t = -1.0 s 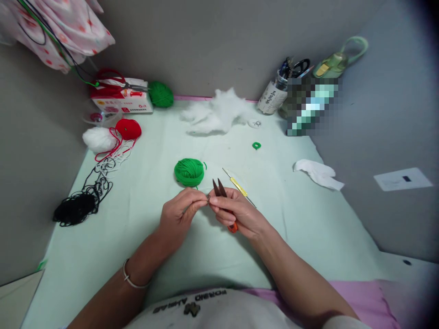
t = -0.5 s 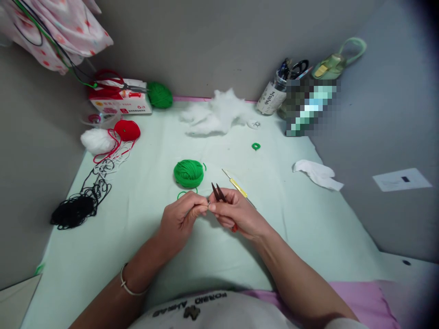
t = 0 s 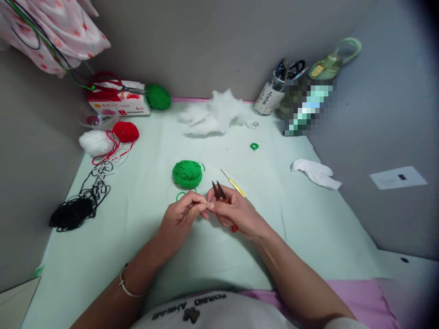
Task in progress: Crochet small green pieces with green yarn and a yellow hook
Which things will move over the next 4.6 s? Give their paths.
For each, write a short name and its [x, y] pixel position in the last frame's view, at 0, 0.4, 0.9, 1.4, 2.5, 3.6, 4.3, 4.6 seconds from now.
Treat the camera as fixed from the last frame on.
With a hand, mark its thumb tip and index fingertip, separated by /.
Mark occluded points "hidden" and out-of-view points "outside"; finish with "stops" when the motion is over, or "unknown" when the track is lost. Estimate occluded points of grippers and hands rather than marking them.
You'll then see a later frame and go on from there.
orange-handled thread snips: [225, 205] [226, 204] [226, 202] [226, 204] [226, 202] [217, 216] [228, 200] [226, 201]
right hand: [205, 205]/[212, 204] [207, 207]/[214, 203] [209, 202]/[213, 201] [209, 201]/[213, 201] [207, 199]/[209, 199] [212, 205]/[204, 198] [211, 203]/[212, 209] [210, 204]/[213, 209]

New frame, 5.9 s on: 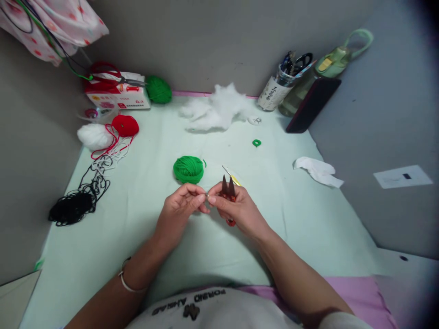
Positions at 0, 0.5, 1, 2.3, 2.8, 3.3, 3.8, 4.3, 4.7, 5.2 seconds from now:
orange-handled thread snips: [229, 198] [228, 199] [223, 201] [219, 212] [219, 211] [209, 201] [212, 199] [211, 197] [215, 199] [226, 200]
small metal key ring: [206, 196] [207, 196] [198, 187] [200, 194] [200, 195] [200, 196] [201, 196] [201, 194] [201, 192] [208, 196]
left hand: [206, 195]/[203, 196] [204, 201]/[208, 201] [196, 186]/[195, 188] [195, 195]/[199, 196] [194, 195]/[199, 195] [194, 196]/[200, 197] [195, 195]/[200, 196] [198, 194]/[201, 196] [197, 190]/[197, 193] [201, 200]/[208, 201]
right hand: [207, 198]/[210, 201] [208, 196]/[210, 198] [215, 192]/[208, 196] [213, 198]/[205, 220] [212, 196]/[204, 216] [210, 201]/[204, 215] [209, 201]/[201, 208] [209, 199]/[206, 203] [206, 201]/[205, 203] [210, 194]/[208, 204]

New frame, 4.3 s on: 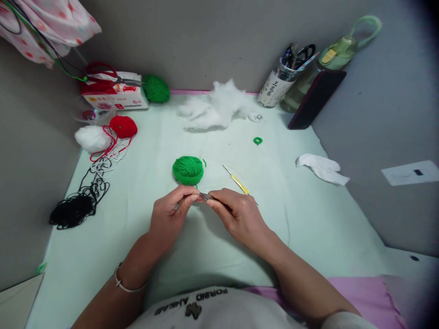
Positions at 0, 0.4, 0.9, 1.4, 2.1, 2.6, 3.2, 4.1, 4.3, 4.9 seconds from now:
orange-handled thread snips: [211, 198] [215, 201] [226, 201] [225, 202] [225, 202] [224, 203] [226, 200] [231, 198] [231, 198] [227, 199]
small metal key ring: [201, 196] [200, 193] [208, 198] [208, 200] [209, 202] [207, 202] [206, 198] stops
left hand: [198, 195]/[201, 198] [196, 191]/[197, 194] [200, 201]/[208, 203] [201, 204]/[210, 203] [199, 205]/[210, 206] [199, 202]/[208, 204] [199, 202]/[206, 204] [203, 197]/[204, 200] [206, 199]/[204, 201] [204, 200]/[206, 203]

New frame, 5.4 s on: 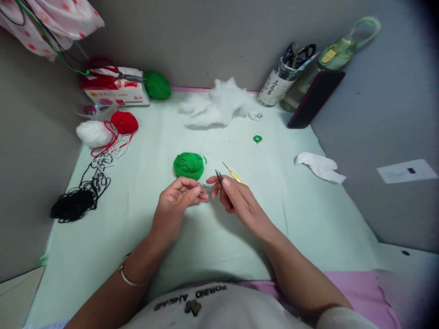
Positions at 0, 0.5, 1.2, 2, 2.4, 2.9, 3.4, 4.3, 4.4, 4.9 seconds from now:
orange-handled thread snips: [223, 185] [218, 207] [222, 207] [219, 210] [219, 210] [220, 209] [217, 204] [215, 196] [215, 199] [223, 210]
left hand: [201, 186]/[198, 188] [198, 187]/[195, 186] [203, 188]/[198, 189] [199, 192]/[201, 190] [197, 193]/[201, 191] stops
right hand: [223, 178]/[208, 183] [210, 192]/[202, 205] [213, 190]/[204, 203] [208, 193]/[203, 208] [208, 193]/[203, 209] [209, 193]/[204, 209] [206, 195]/[204, 205] [205, 202]/[202, 204] [207, 203]/[201, 205] [210, 198]/[199, 206]

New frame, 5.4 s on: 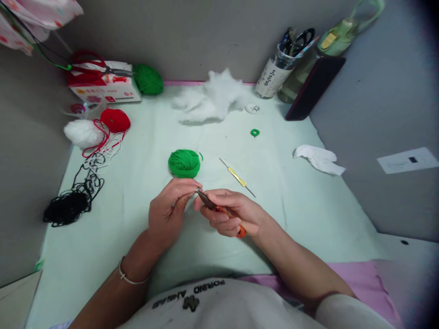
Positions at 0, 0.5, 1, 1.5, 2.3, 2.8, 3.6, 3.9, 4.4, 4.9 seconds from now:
orange-handled thread snips: [218, 208] [219, 208] [220, 207] [214, 194] [220, 188] [221, 191] [228, 172] [261, 142] [258, 139] [255, 136]
small metal key ring: [198, 190] [198, 190] [198, 188] [199, 188] [200, 188] [206, 191] [212, 179] [243, 141] [253, 107] [248, 108]
left hand: [190, 193]/[199, 193] [193, 194]/[198, 193] [192, 191]/[200, 192] [194, 190]/[201, 192] [197, 185]/[195, 187] [202, 192]/[201, 191] [202, 188]/[199, 189] [197, 187]/[195, 188] [192, 187]/[191, 188] [173, 177]/[175, 179]
right hand: [207, 196]/[198, 208] [207, 194]/[200, 207] [204, 194]/[196, 202] [202, 194]/[193, 192] [203, 194]/[207, 190] [208, 195]/[210, 199] [213, 176]/[217, 184] [243, 142]/[245, 148] [255, 99]/[260, 96] [241, 140]/[243, 146]

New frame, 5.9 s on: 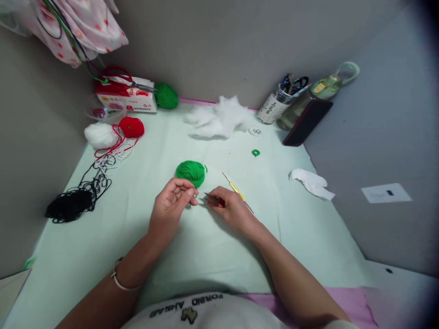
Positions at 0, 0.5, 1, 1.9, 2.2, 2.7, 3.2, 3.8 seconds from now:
orange-handled thread snips: [215, 199] [227, 198] [223, 206] [229, 214] [226, 217] [225, 217] [224, 216] [217, 211]
left hand: [194, 189]/[192, 188] [205, 196]/[202, 198] [209, 200]/[205, 202] [205, 196]/[204, 191] [204, 197]/[207, 192] [205, 198]/[208, 194] [206, 199]/[203, 194] [203, 195]/[200, 193]
right hand: [210, 204]/[209, 206] [208, 203]/[212, 201] [214, 204]/[209, 204] [220, 197]/[213, 214] [216, 200]/[210, 217] [215, 201]/[209, 219] [215, 200]/[210, 219] [212, 205]/[211, 220]

